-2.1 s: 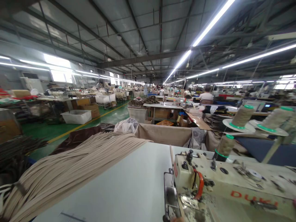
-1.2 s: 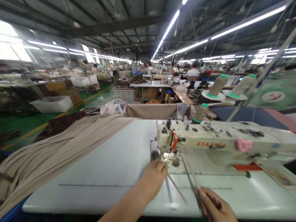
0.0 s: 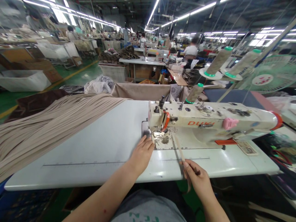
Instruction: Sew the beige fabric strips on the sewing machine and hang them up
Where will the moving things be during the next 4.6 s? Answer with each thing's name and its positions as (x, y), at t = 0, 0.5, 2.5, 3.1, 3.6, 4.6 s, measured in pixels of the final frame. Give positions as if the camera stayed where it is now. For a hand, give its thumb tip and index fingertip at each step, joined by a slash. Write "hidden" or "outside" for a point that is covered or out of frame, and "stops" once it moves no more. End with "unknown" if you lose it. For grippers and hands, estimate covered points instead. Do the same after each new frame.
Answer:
thread snips: (195, 170) (195, 170) (163, 163) (161, 161) stops
beige fabric strip: (153, 139) (151, 134) (149, 121) hidden hidden (137, 111)
beige fabric strip: (183, 157) (183, 158) (156, 153) (155, 150) (155, 150) (155, 145)
left hand: (150, 147)/(155, 145) (150, 143)/(154, 140) (152, 128)/(155, 119) (152, 125)/(154, 120) (150, 125)/(153, 122) (140, 120)/(138, 122)
right hand: (184, 162)/(180, 162) (184, 162)/(180, 163) (159, 162)/(156, 152) (158, 160)/(155, 151) (158, 159)/(155, 149) (155, 156)/(154, 151)

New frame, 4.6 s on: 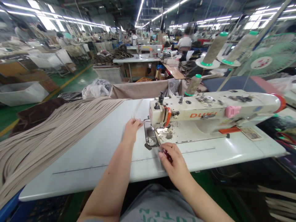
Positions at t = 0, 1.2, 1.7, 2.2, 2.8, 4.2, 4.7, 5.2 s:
thread snips: (167, 155) (145, 141) (159, 151) hidden hidden hidden hidden hidden
beige fabric strip: (137, 110) (123, 121) (125, 121) (124, 121) (117, 121) hidden hidden hidden
beige fabric strip: (159, 142) (155, 135) (157, 138) stops
left hand: (141, 118)/(139, 121) (133, 139)/(132, 139) (132, 143)/(131, 143) (129, 147)/(129, 147) (109, 146)/(113, 143) unknown
right hand: (161, 152)/(159, 148) (142, 136)/(143, 143) (154, 149)/(156, 149) (165, 154)/(160, 143) (164, 152)/(160, 142) (162, 151)/(159, 141) (163, 153)/(159, 141) (163, 154)/(160, 143)

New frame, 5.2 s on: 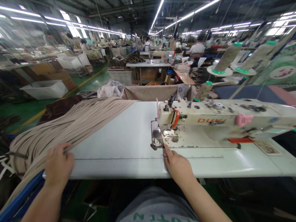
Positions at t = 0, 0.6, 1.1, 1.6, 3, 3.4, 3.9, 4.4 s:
thread snips: hidden hidden (194, 148) (196, 144) (193, 145) (190, 145) (189, 143) (189, 143)
beige fabric strip: (164, 139) (164, 141) (169, 163) (167, 160) (164, 156) (166, 156) (165, 153) (165, 149)
right hand: (168, 156)/(165, 145) (169, 158)/(165, 146) (195, 149)/(191, 143) (200, 151)/(197, 141) (194, 152)/(191, 145) (191, 152)/(187, 147) (193, 152)/(188, 146) (194, 153)/(189, 146)

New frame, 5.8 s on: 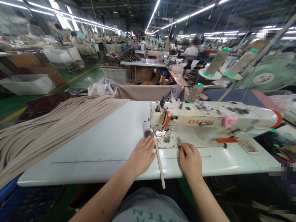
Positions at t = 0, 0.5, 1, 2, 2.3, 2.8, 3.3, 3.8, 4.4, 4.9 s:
beige fabric strip: (159, 160) (158, 152) (155, 139) (152, 129) (152, 127) (150, 124) (147, 119) (142, 117) (138, 121) (138, 128)
left hand: (156, 153)/(156, 140) (157, 153)/(155, 140) (155, 150)/(155, 141) (154, 145)/(155, 136) (152, 141)/(155, 135) (152, 128)/(156, 127) (151, 131)/(152, 130) (148, 134)/(150, 135) (151, 141)/(152, 141) (154, 151)/(155, 142)

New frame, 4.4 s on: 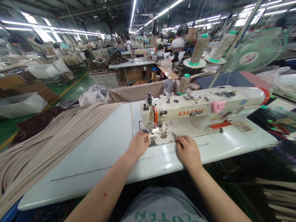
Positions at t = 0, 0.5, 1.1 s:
beige fabric strip: (132, 122) (134, 129) (133, 133)
left hand: (148, 139)/(149, 139) (152, 148)/(153, 139) (158, 154)/(158, 145)

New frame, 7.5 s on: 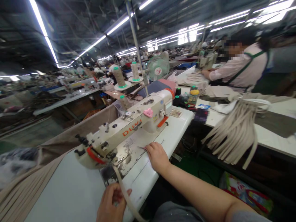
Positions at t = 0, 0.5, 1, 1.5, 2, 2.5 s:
beige fabric strip: (125, 193) (131, 189) stops
left hand: (127, 186)/(120, 189) (120, 179)/(122, 172) (120, 180)/(121, 173) stops
right hand: (148, 149)/(146, 149) (145, 148)/(144, 147) (141, 151)/(143, 148) (139, 155)/(143, 147) stops

